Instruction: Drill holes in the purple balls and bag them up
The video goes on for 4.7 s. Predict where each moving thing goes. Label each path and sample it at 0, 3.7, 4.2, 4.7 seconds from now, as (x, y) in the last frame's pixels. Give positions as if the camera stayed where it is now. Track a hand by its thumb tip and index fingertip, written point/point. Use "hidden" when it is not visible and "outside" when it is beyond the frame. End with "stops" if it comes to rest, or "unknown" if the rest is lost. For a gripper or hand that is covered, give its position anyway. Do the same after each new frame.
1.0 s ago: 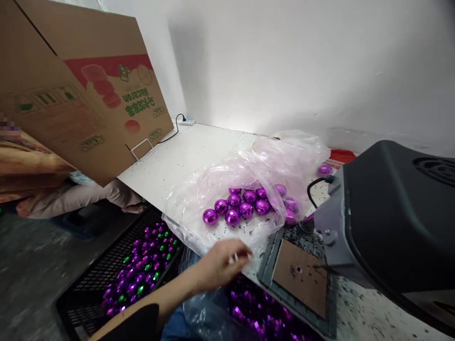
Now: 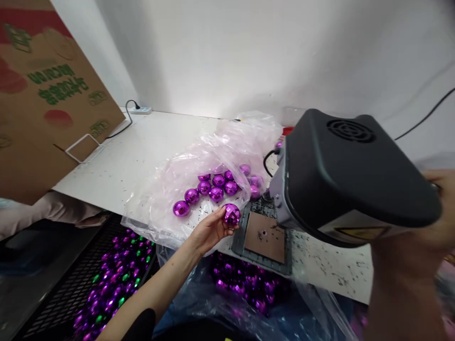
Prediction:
shiny purple ball: (231, 216) (255, 282) hidden hidden
shiny purple ball: (181, 208) (181, 208) (181, 208) (225, 219)
left hand: (227, 209)/(233, 210) (268, 306)/(262, 266) (196, 225)/(200, 216) (221, 214)/(225, 204)

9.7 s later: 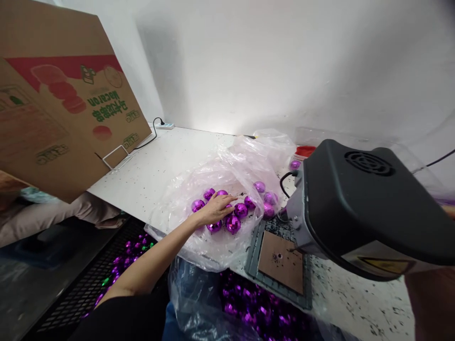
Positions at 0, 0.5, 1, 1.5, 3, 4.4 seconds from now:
shiny purple ball: hidden (200, 222) (249, 245) (252, 250) (282, 251) (282, 251)
left hand: (234, 206)/(239, 200) (203, 227)/(201, 215) (243, 235)/(251, 232) (257, 253)/(254, 237) (289, 263)/(287, 239) (286, 260)/(286, 240)

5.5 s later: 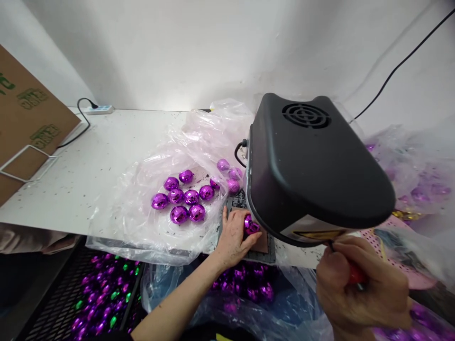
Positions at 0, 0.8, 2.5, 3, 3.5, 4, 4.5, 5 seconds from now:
drill press lever with red grip: (354, 273) (323, 259) hidden hidden (377, 176) (381, 179) stops
shiny purple ball: (186, 177) (186, 177) (186, 177) (188, 178) (190, 178) (217, 218) (234, 226) (244, 223)
left hand: (259, 232)/(255, 216) (257, 231)/(255, 217) (241, 305)/(243, 269) (191, 180)/(195, 172) (188, 172)/(193, 170) (217, 213)/(222, 205) (239, 225)/(238, 216) (249, 233)/(246, 211)
right hand: (320, 248)/(325, 248) (313, 256)/(310, 252) unknown

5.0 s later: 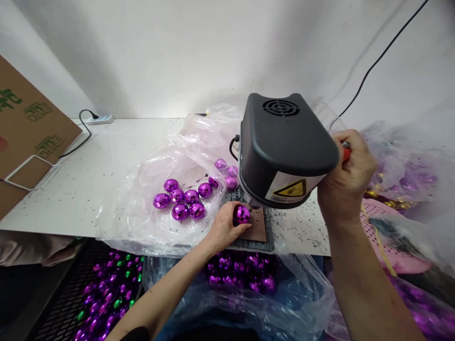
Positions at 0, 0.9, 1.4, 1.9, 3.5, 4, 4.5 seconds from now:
shiny purple ball: (171, 186) (171, 186) (171, 186) (171, 186) (171, 186) (176, 184) (197, 199)
left hand: (248, 224)/(244, 204) (259, 222)/(254, 212) (257, 223)/(255, 214) (259, 224)/(253, 214) (255, 300)/(249, 259) (178, 181)/(176, 179) (191, 194)/(203, 188)

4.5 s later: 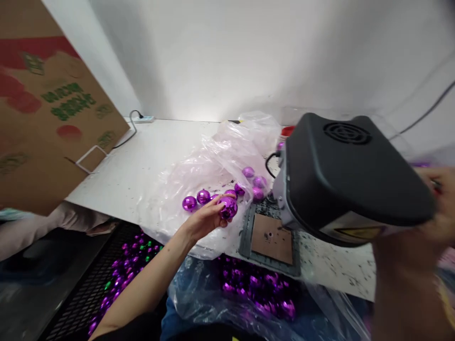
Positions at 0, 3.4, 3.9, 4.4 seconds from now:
left hand: (225, 201)/(234, 196) (267, 317)/(266, 279) (238, 213)/(241, 213) (254, 180)/(251, 175)

